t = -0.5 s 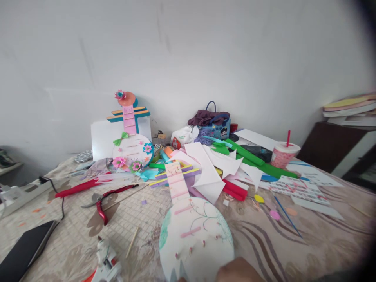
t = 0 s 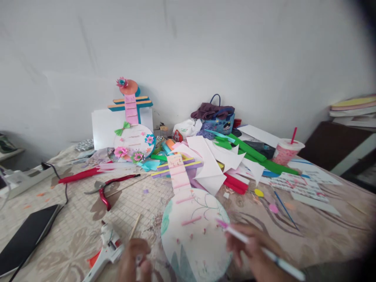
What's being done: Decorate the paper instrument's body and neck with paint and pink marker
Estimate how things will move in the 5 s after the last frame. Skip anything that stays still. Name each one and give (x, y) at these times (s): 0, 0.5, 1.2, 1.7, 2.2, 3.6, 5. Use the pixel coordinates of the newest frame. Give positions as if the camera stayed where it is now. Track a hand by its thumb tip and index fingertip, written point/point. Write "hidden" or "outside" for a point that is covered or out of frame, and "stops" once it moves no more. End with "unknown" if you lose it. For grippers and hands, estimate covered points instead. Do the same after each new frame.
white marker with pink tip: (258, 248) (230, 257) (198, 267) (199, 266) (223, 224) (225, 250) (206, 263)
small marker cap: hidden (165, 252) (166, 251) (165, 254) (165, 254) (157, 253) (162, 249)

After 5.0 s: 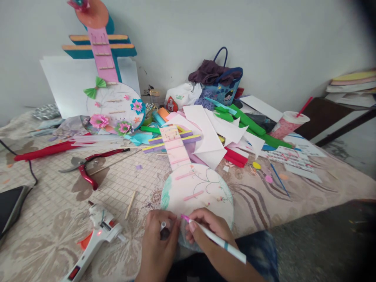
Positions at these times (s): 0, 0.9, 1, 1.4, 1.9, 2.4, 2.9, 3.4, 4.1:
white marker with pink tip: (214, 238) (212, 240) (215, 240) (223, 238) (224, 238) (225, 241) (227, 237) (213, 246) (212, 245)
right hand: (189, 224)/(187, 228) (188, 225)/(187, 231) (191, 224)/(190, 230) (207, 219)/(202, 221) (206, 221)/(201, 224) (206, 222)/(201, 223) (206, 217)/(201, 221) (191, 228)/(187, 228) (189, 227)/(184, 228)

